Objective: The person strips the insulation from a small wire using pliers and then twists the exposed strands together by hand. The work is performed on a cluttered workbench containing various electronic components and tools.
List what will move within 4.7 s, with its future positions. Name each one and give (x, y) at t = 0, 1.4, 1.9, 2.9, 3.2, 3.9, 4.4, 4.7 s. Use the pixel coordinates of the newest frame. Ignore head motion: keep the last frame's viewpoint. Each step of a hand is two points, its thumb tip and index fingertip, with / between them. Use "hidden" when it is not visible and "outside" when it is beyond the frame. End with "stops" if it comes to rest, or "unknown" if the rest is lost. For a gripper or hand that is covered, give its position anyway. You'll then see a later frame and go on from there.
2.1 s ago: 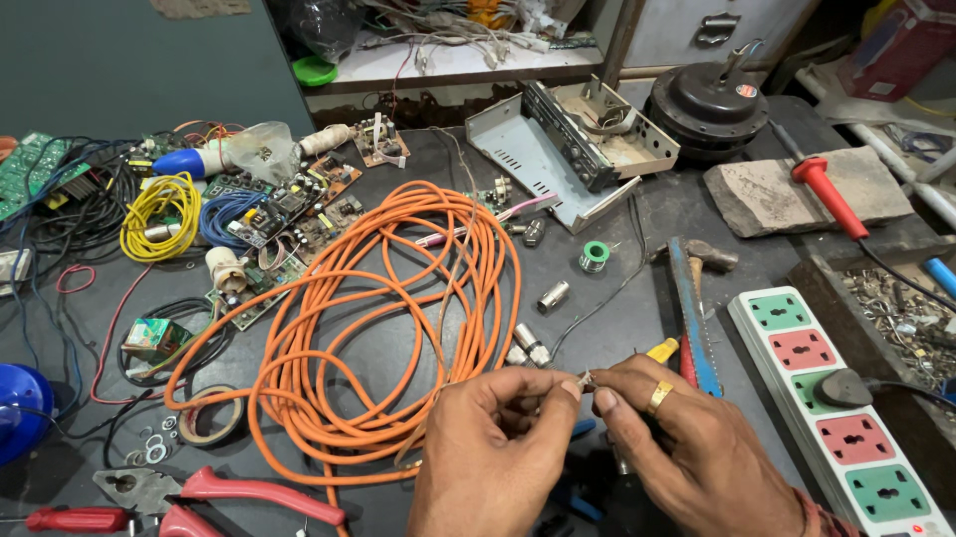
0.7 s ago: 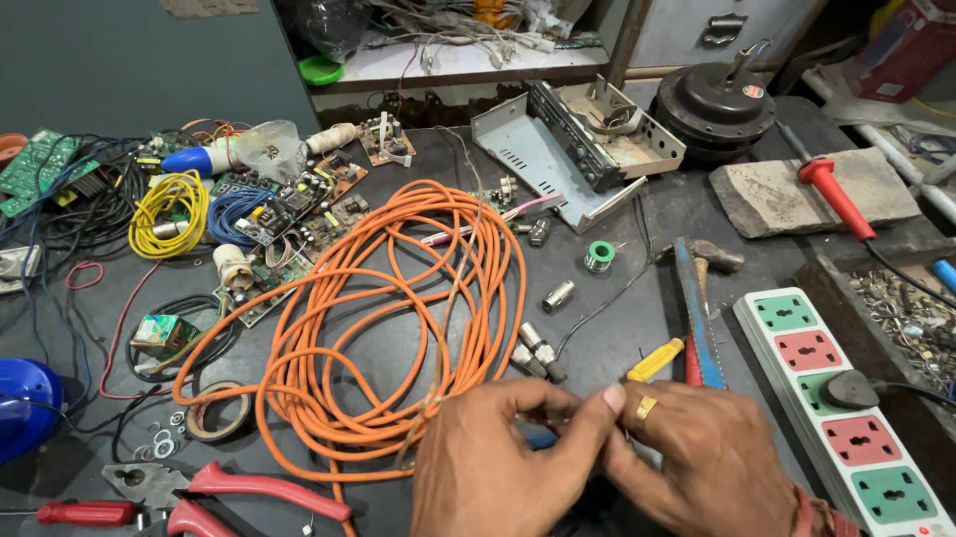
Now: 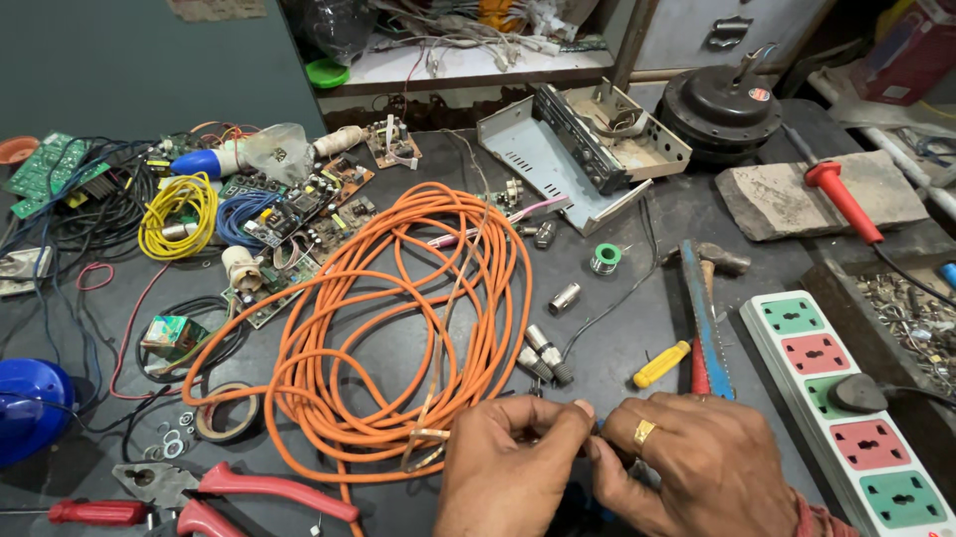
thin clear-insulated copper wire: (429, 433) (590, 403) (591, 413) (429, 431) (433, 443) (600, 393) (540, 411) (532, 406)
left hand: (584, 409)/(586, 431) (579, 385)/(589, 418) (590, 388)/(586, 425) (575, 410)/(576, 432) (572, 412)/(574, 435) (582, 387)/(580, 390) (591, 403)/(594, 398) (577, 392)/(582, 389)
right hand: (600, 458)/(622, 443) (621, 420)/(614, 407) (611, 437)/(618, 427) (586, 454)/(604, 441) (595, 461)/(612, 448) (627, 403)/(602, 391) (627, 389)/(615, 399) (657, 377)/(621, 386)

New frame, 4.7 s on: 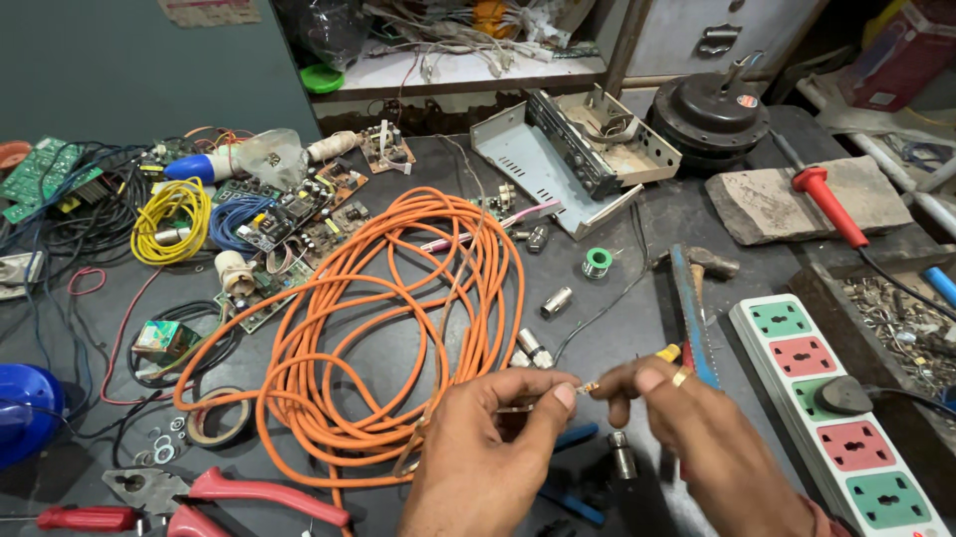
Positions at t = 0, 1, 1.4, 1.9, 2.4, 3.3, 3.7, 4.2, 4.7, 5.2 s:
thin clear-insulated copper wire: (523, 407) (533, 412) (534, 417) (529, 429) (422, 433) (534, 398) (532, 412) (522, 402) stops
small green-handled cutting tool: hidden hidden hidden hidden hidden (653, 407) (674, 437) stops
left hand: (567, 393)/(572, 391) (576, 401)/(576, 391) (581, 402)/(578, 401) (589, 406)/(569, 419) (570, 407)/(572, 424) (571, 391)/(571, 398) (579, 410)/(585, 397) (565, 392)/(574, 386) (572, 395)/(574, 389) (575, 392)/(572, 397)
right hand: (646, 378)/(611, 388) (612, 409)/(616, 416) (613, 413)/(621, 429) (601, 440)/(608, 424) (584, 449)/(591, 429) (609, 402)/(595, 401) (626, 393)/(600, 393) (665, 374)/(619, 398) (618, 409)/(610, 391) (615, 412)/(604, 403)

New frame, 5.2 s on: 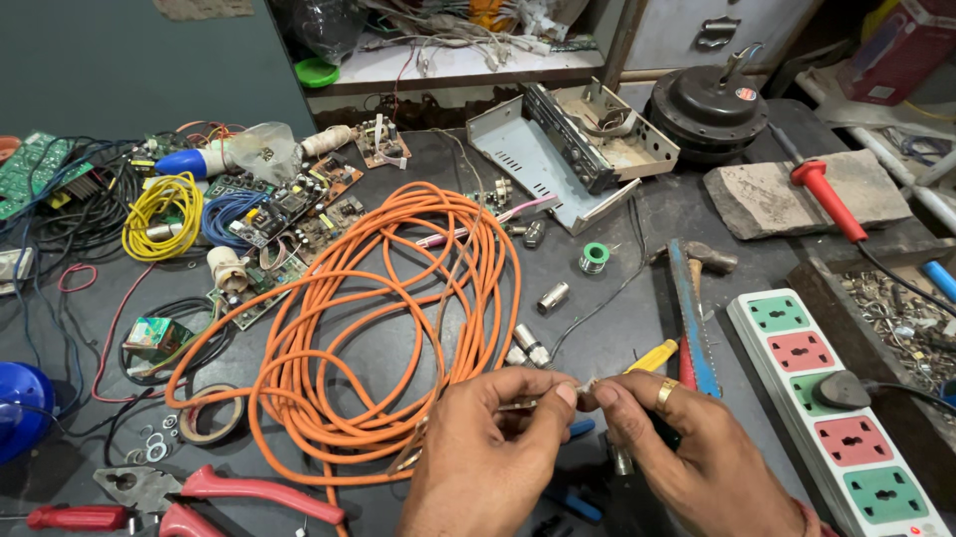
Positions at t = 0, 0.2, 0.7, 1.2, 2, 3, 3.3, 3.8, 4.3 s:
thin clear-insulated copper wire: (520, 406) (520, 407) (533, 405) (432, 404) (532, 397) (594, 381) (594, 376) (606, 364) (603, 369)
small green-handled cutting tool: (666, 434) (661, 433) (671, 474) (682, 519) (677, 431) (669, 483) (666, 498) (675, 427) (668, 428)
left hand: (572, 389)/(569, 393) (571, 390)/(565, 391) (573, 396)/(567, 391) (563, 391)/(565, 381) (570, 399)/(572, 377) (574, 378)/(576, 366) (577, 372)/(581, 368) (585, 378)/(590, 363) (586, 386)/(589, 373)
right hand: (612, 408)/(601, 400) (609, 406)/(601, 391) (604, 414)/(619, 413) (616, 385)/(651, 458) (622, 388)/(608, 411) (619, 381)/(602, 390) (622, 376)/(601, 390) (627, 372)/(608, 379) (634, 377)/(621, 395)

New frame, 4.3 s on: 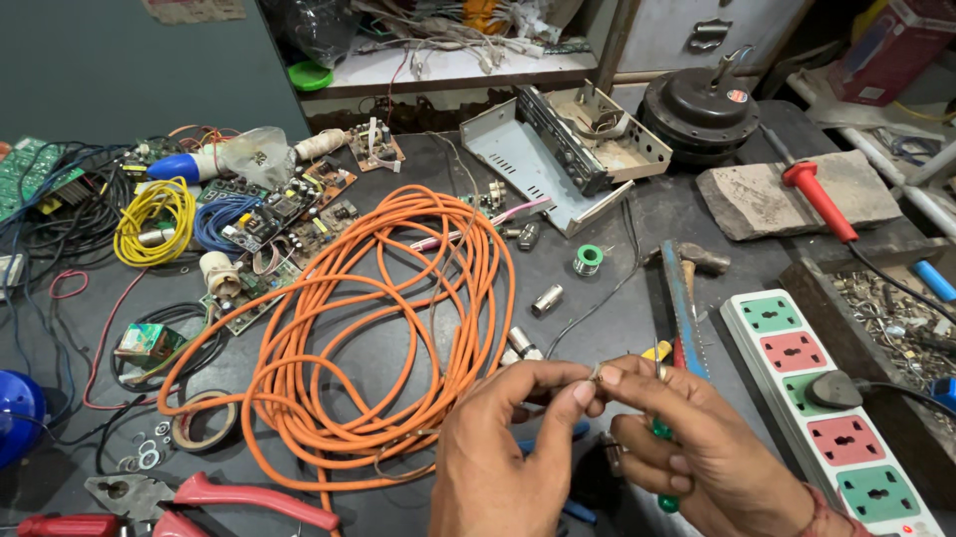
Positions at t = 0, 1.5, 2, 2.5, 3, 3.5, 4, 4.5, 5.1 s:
small green-handled cutting tool: (662, 430) (631, 452) (630, 458) (632, 459) (627, 450) stops
left hand: (579, 389)/(582, 375) (569, 388)/(562, 363) (581, 391)/(579, 360) (584, 398)/(579, 368) (575, 405)/(584, 368) (572, 407)/(592, 368) (584, 421)/(599, 377) (587, 423)/(598, 380) (579, 384)/(582, 364)
right hand: (627, 378)/(615, 397) (608, 407)/(584, 393) (621, 396)/(583, 391) (611, 405)/(586, 398) (621, 402)/(595, 387) (627, 401)/(598, 379) (633, 397)/(604, 385) stops

